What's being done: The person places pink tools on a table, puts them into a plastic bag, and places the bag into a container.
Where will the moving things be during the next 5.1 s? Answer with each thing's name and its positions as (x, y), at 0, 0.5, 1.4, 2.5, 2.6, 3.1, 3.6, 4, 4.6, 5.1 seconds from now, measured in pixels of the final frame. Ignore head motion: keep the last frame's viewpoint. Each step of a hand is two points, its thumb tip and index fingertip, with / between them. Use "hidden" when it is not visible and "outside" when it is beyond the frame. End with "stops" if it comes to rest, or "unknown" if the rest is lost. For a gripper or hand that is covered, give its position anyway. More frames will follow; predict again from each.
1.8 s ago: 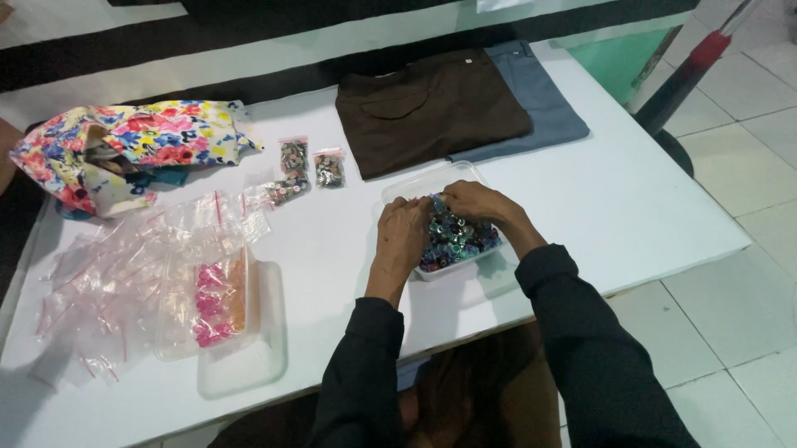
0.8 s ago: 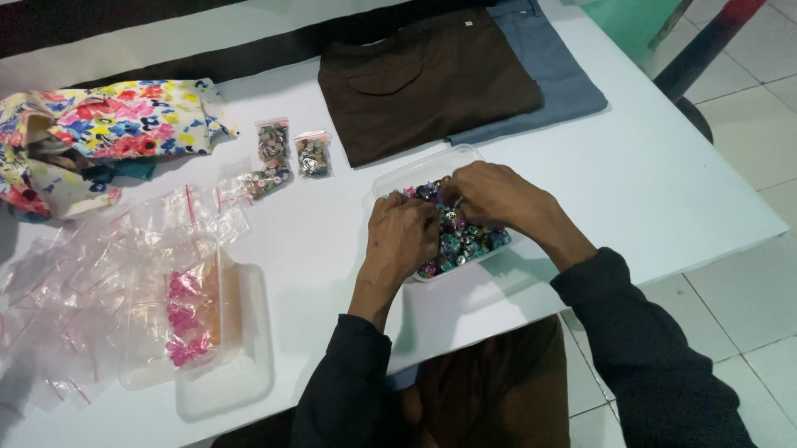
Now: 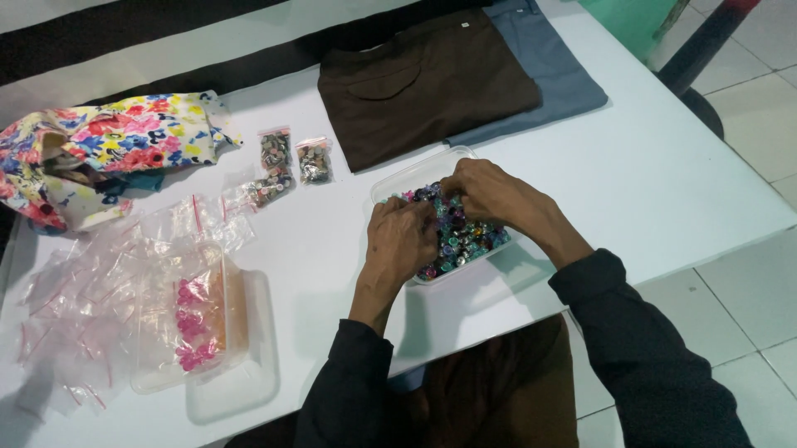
left hand: (431, 229)/(432, 225) (422, 220)/(428, 208) (423, 217)/(428, 199) (429, 197)/(435, 178) (434, 200)/(437, 179) (437, 198)/(440, 181) (431, 188)/(435, 176) (431, 188)/(433, 174) (435, 194)/(436, 175) (433, 188)/(435, 178)
right hand: (463, 196)/(452, 193) (451, 186)/(442, 188) (464, 203)/(467, 207) (463, 195)/(460, 198) (457, 189)/(453, 188) (451, 197)/(437, 185) (460, 205)/(455, 196) (456, 196)/(455, 192) (447, 184)/(442, 174) (449, 187)/(440, 185)

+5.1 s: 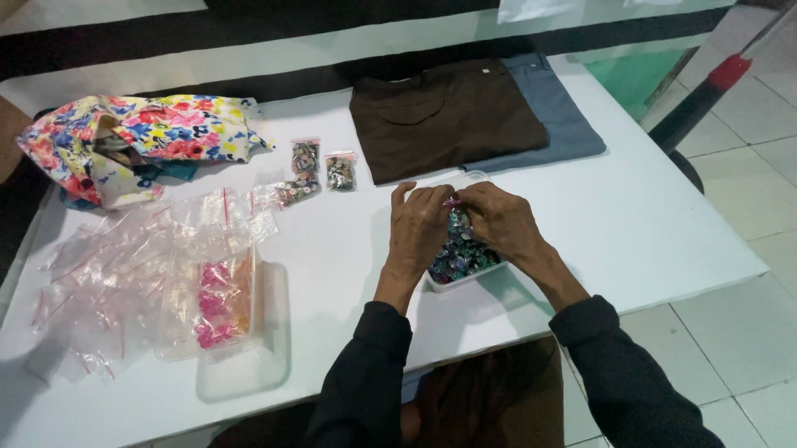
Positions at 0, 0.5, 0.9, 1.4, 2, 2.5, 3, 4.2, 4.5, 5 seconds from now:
pink buttons: (450, 200) (354, 252) (348, 265) (351, 269) (367, 250) stops
left hand: (448, 204)/(452, 195) (352, 250)/(350, 248) (346, 270)/(346, 261) (345, 276)/(344, 262) (374, 264)/(371, 252) (445, 216)/(452, 210) (449, 216)/(453, 209) (460, 208)/(461, 192) (458, 206)/(460, 193) (455, 199)/(455, 191)
right hand: (464, 203)/(456, 201) (353, 255)/(351, 251) (353, 265)/(349, 261) (361, 272)/(359, 252) (384, 287)/(378, 275) (474, 214)/(469, 204) (493, 203)/(492, 199) (467, 198)/(459, 195) (468, 203)/(465, 193) (480, 192)/(479, 195)

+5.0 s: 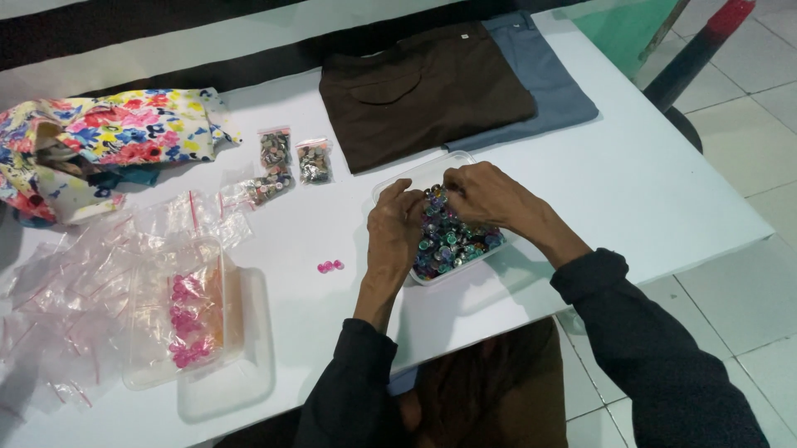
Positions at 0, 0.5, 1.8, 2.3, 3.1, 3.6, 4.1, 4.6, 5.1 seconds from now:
pink buttons: (330, 266) (330, 266) (330, 266) (330, 266) (332, 256) (349, 260) stops
left hand: (422, 202)/(422, 192) (419, 199)/(415, 188) (423, 199)/(418, 191) (328, 271)/(323, 267) (323, 269)/(313, 250) (334, 265)/(322, 250) (442, 202)/(452, 205) (450, 211)/(455, 206) (448, 212)/(456, 210)
right hand: (450, 191)/(450, 193) (440, 207)/(428, 203) (430, 202)/(421, 193) (339, 270)/(330, 267) (335, 266)/(333, 241) (344, 274)/(337, 250) (484, 202)/(471, 196) (486, 181)/(480, 178) (477, 188)/(476, 187)

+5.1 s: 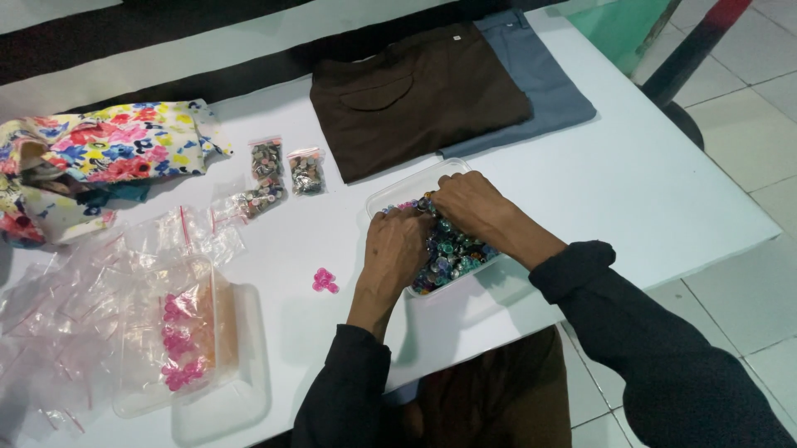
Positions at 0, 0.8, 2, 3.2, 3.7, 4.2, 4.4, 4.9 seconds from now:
left hand: (421, 230)/(431, 227) (422, 238)/(423, 205) (412, 232)/(422, 212) (411, 231)/(422, 211) (415, 225)/(422, 207) (428, 214)/(431, 200) (387, 222)/(389, 211) (318, 305)/(316, 296)
right hand: (453, 203)/(453, 202) (444, 210)/(446, 202) (466, 197)/(465, 187) (435, 199)/(438, 194) (443, 195)/(439, 192) (432, 209)/(426, 202) (406, 222)/(401, 208) (332, 302)/(329, 293)

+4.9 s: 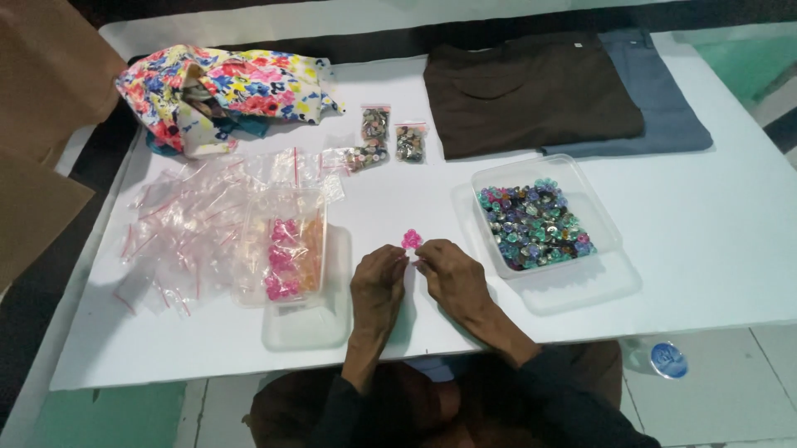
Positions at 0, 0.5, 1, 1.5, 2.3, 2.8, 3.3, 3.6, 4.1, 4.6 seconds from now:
left hand: (404, 262)/(404, 253) (409, 259)/(407, 245) (506, 213)/(518, 201) (511, 203)/(526, 195) (505, 210)/(518, 201) (507, 198)/(512, 198) (519, 190)/(528, 186) (533, 190)/(537, 183) (467, 212)/(461, 204) (412, 257)/(411, 248)
right hand: (417, 262)/(416, 253) (422, 257)/(424, 239) (541, 200)/(532, 195) (556, 210)/(558, 198) (535, 209)/(534, 201) (553, 199)/(552, 197) (553, 192)/(549, 195) (546, 191)/(540, 181) (485, 230)/(485, 220) (427, 257)/(429, 247)

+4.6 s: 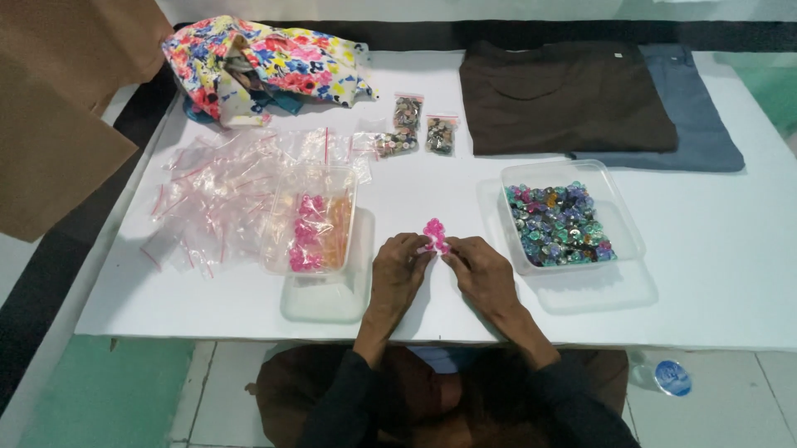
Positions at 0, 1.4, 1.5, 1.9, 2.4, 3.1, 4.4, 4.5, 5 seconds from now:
small clear zip bag: hidden hidden hidden (230, 256) (230, 267) (215, 275) (387, 283) (408, 277) (411, 255)
left hand: (430, 251)/(430, 242) (304, 304)/(307, 291) (255, 299)/(256, 284) (228, 277)/(230, 258) (223, 282)/(229, 262) (205, 292)/(216, 275) (372, 298)/(376, 292) (396, 285)/(395, 279) (420, 260)/(414, 264)
right hand: (445, 252)/(448, 243) (368, 326)/(348, 292) (325, 317)/(296, 299) (261, 286)/(253, 248) (258, 282)/(249, 279) (245, 296)/(219, 277) (411, 263)/(411, 264) (427, 250)/(428, 251) (418, 271)/(419, 260)

